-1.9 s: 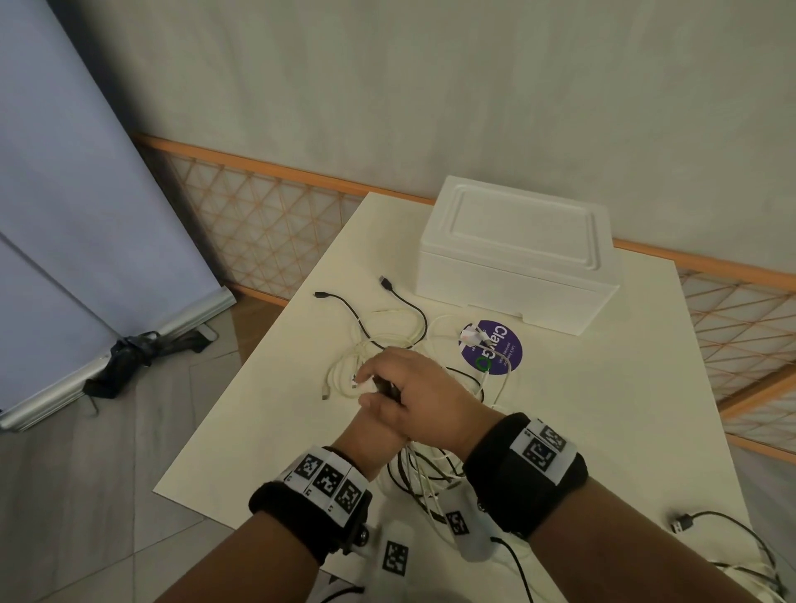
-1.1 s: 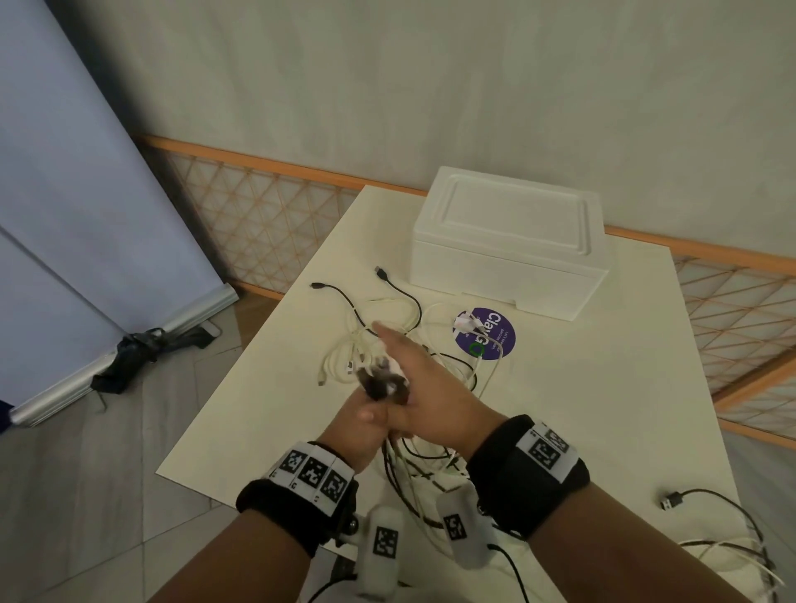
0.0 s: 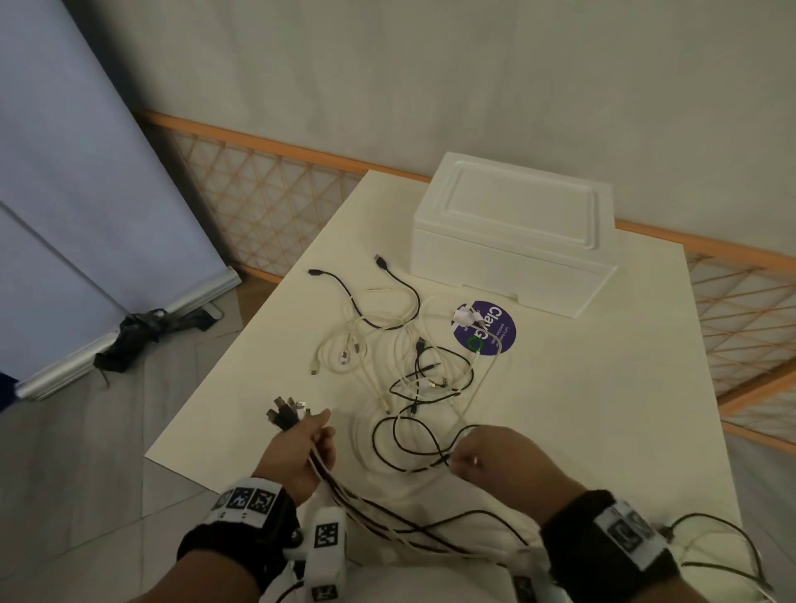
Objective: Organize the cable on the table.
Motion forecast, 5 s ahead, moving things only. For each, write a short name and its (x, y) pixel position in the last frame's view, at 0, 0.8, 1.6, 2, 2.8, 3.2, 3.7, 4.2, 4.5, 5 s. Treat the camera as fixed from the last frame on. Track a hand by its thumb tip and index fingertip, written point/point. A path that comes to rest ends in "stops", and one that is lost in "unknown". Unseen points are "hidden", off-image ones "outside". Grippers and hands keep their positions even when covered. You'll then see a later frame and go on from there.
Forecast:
bundle of black and white cables: (361, 507) (378, 488) (396, 416) (359, 387) (327, 362) (313, 361) (312, 396) (294, 378) (294, 361) (262, 364)
long white cable: (417, 472) (377, 441) (396, 383) (375, 344) (332, 299) (348, 233) (432, 158) (430, 351) (303, 320) (348, 314)
left hand: (328, 412)/(320, 426) (375, 392)/(383, 394) (338, 286)/(351, 311) (298, 289)/(277, 307) (327, 246)/(335, 251) (300, 241)/(336, 244) (335, 311)/(331, 321) (289, 278)/(268, 302) (293, 262)/(293, 279) (174, 250)/(176, 275)
right hand: (450, 463)/(453, 461) (375, 442)/(379, 434) (430, 395)/(439, 414) (437, 362)/(438, 364) (345, 335)/(346, 323) (362, 240)/(345, 237) (432, 114)/(405, 94) (488, 306)/(490, 263) (312, 341)/(326, 342) (520, 353)/(520, 363)

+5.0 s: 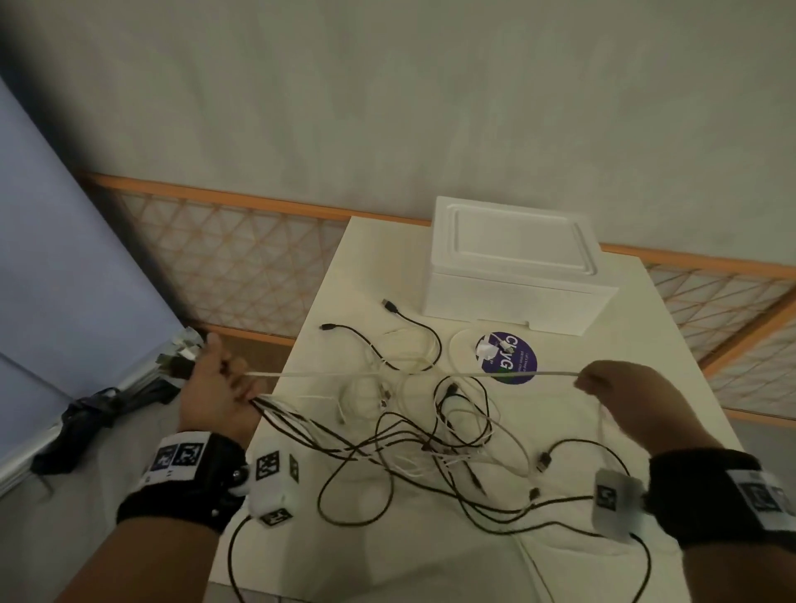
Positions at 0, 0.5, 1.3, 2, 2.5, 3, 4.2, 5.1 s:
bundle of black and white cables: (330, 441) (400, 437) (379, 493) (385, 503) (453, 467) (446, 443) (422, 449) (421, 439)
long white cable: (417, 373) (408, 378) (510, 381) (476, 410) (485, 381) (477, 390) (382, 300) (418, 392)
thin black cable: (466, 416) (522, 382) (625, 318) (593, 310) (556, 242) (497, 252) hidden (401, 369)
left hand: (215, 333)/(225, 360) (304, 310)/(304, 350) (252, 380)/(250, 410) (270, 376)/(270, 413) (386, 326)/(397, 360) (416, 337)/(435, 332) (424, 362)/(434, 372) (366, 336)/(376, 350)
right hand: (580, 383)/(581, 392) (465, 444)/(447, 412) (692, 344)/(677, 333) (649, 393)/(625, 300) (567, 265)/(589, 243) (493, 273)/(501, 274) (395, 306)/(389, 298) (432, 404)/(443, 413)

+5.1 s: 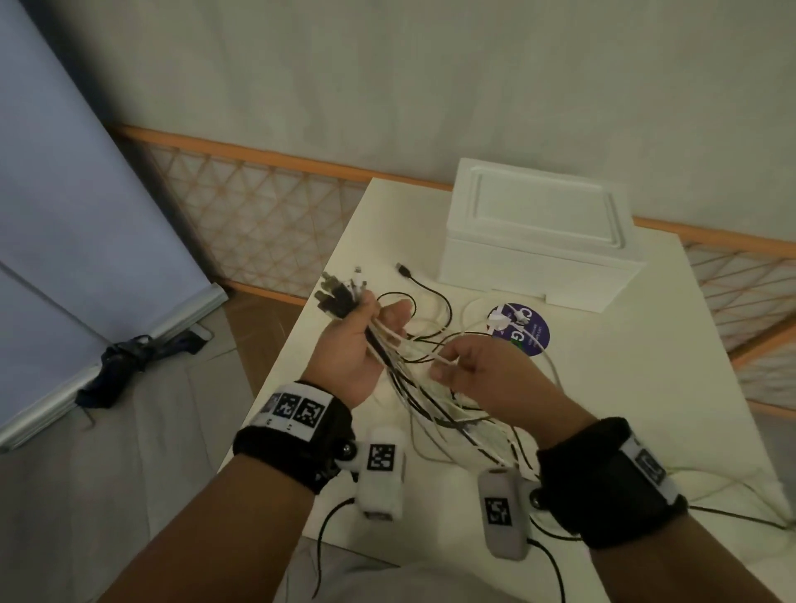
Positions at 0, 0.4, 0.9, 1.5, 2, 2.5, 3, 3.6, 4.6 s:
bundle of black and white cables: (417, 398) (356, 427) (350, 443) (423, 414) (425, 448) (396, 449) (417, 417) (399, 397) (388, 415)
long white cable: (417, 352) (422, 357) (478, 369) hidden hidden hidden hidden hidden hidden
thin black cable: (404, 313) (404, 313) (404, 313) (404, 313) (404, 313) (404, 313) (422, 346) (459, 367) (401, 379)
left hand: (370, 293)/(378, 307) (273, 294)/(261, 319) (277, 320)/(254, 348) (441, 300)/(401, 344) (295, 338)/(284, 375) (364, 360)/(363, 376) (413, 330)/(428, 333) (342, 296)/(352, 293) (345, 316)/(357, 319)
right hand: (429, 365)/(440, 374) (541, 349)/(546, 365) (659, 288)/(647, 298) (395, 474)/(390, 410) (572, 489)/(584, 478) (451, 359)/(434, 344) (436, 354)/(431, 356) (570, 416)/(563, 398) (453, 419)/(451, 421)

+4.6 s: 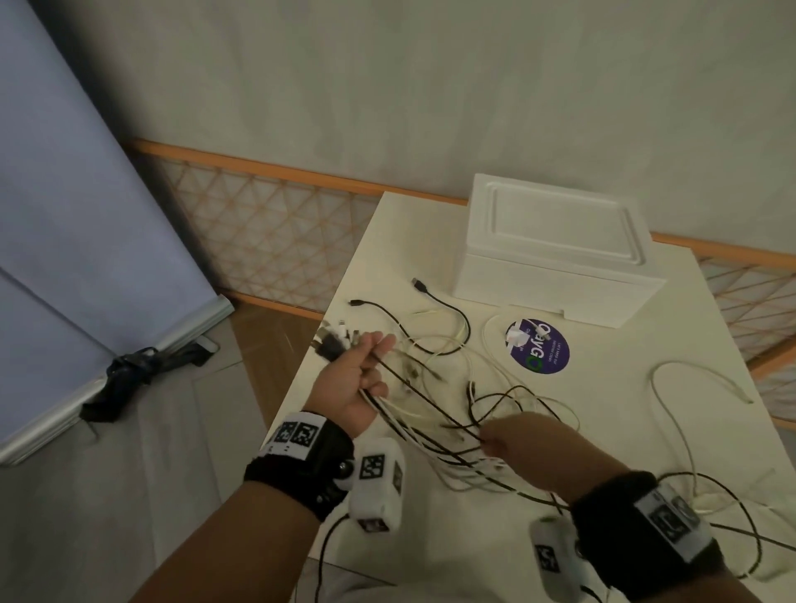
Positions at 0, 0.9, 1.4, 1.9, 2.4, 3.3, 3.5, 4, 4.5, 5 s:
bundle of black and white cables: (417, 438) (418, 447) (398, 430) (429, 452) (487, 474) (504, 499) (482, 526) (442, 493) (457, 440) (487, 423)
thin black cable: (429, 400) (443, 373) (462, 357) (551, 297) (565, 426) (511, 470) (505, 472) hidden hidden hidden
white USB cable: (439, 403) (439, 403) (439, 403) (439, 403) (439, 403) (439, 403) (439, 403) (433, 389) (465, 360) (489, 336)
left hand: (371, 335)/(383, 338) (436, 347)/(443, 360) (347, 303)/(338, 323) (391, 321)/(388, 338) (413, 330)/(426, 354) (348, 428)/(370, 438) (379, 438)/(390, 444) (396, 419)/(384, 438) (452, 367)/(451, 353) (505, 343)/(492, 337)
right hand: (482, 440)/(479, 443) (455, 368)/(451, 363) (532, 370)/(528, 369) (635, 234)/(618, 229) (754, 364)/(768, 334) (647, 517)/(658, 515) (634, 529)/(611, 469) (466, 442)/(447, 433) (495, 365)/(479, 353) (503, 350)/(490, 318)

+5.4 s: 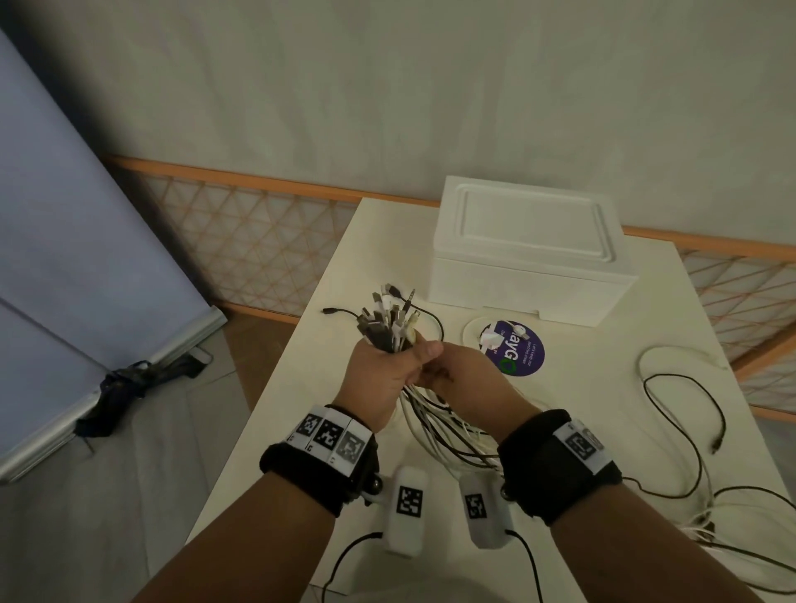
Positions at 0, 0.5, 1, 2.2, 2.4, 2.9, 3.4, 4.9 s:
bundle of black and white cables: (429, 423) (433, 404) (427, 441) (443, 443) (446, 452) (420, 450) (418, 526) (398, 467)
white USB cable: (417, 354) (436, 387) (462, 350) (538, 405) hidden hidden hidden hidden
white charging cable: (522, 411) (522, 411) (522, 411) (522, 411) (522, 411) (522, 411) (413, 440) (533, 383)
left hand: (440, 344)/(425, 348) (400, 305)/(415, 329) (432, 348)/(431, 333) (394, 329)/(383, 348) (410, 344)/(408, 367) (305, 368)/(318, 393) (363, 432)/(366, 449) (297, 379)/(299, 405)
right hand: (422, 374)/(411, 367) (449, 388)/(448, 387) (455, 317)/(451, 315) (543, 444)/(575, 437) (496, 489)/(526, 371) (545, 494)/(535, 480) (450, 472)/(449, 460) (603, 329)/(602, 359)

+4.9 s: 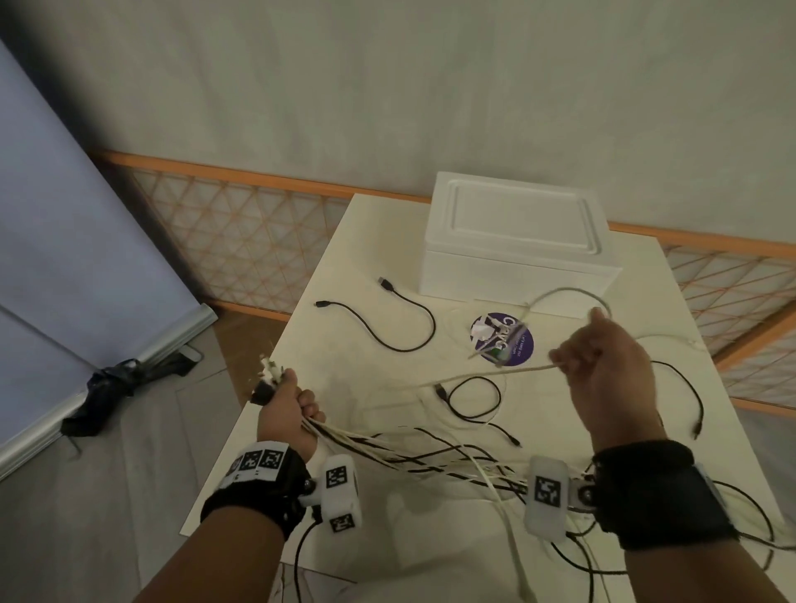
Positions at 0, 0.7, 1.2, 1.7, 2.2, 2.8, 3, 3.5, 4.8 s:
bundle of black and white cables: (392, 454) (406, 475) (411, 444) (422, 463) (410, 452) (395, 424) (412, 431) (435, 450) (393, 435)
white charging cable: (522, 369) (426, 384) (494, 401) (439, 332) (545, 321) (560, 349) (561, 365) hidden hidden
left hand: (291, 369)/(294, 394) (402, 366)/(405, 376) (351, 349)/(352, 352) (414, 361)/(426, 362) (352, 344)/(352, 375) (300, 335)/(300, 380) (272, 348)/(275, 391) (362, 361)/(362, 382) (361, 359)/(373, 386)
right hand: (589, 314)/(587, 342) (440, 405)/(427, 417) (540, 426)/(573, 461) (472, 386)/(457, 330) (620, 361)/(626, 338) (481, 442)/(477, 428) (552, 447)/(555, 448) (573, 481)/(582, 422) (407, 475)/(386, 420)

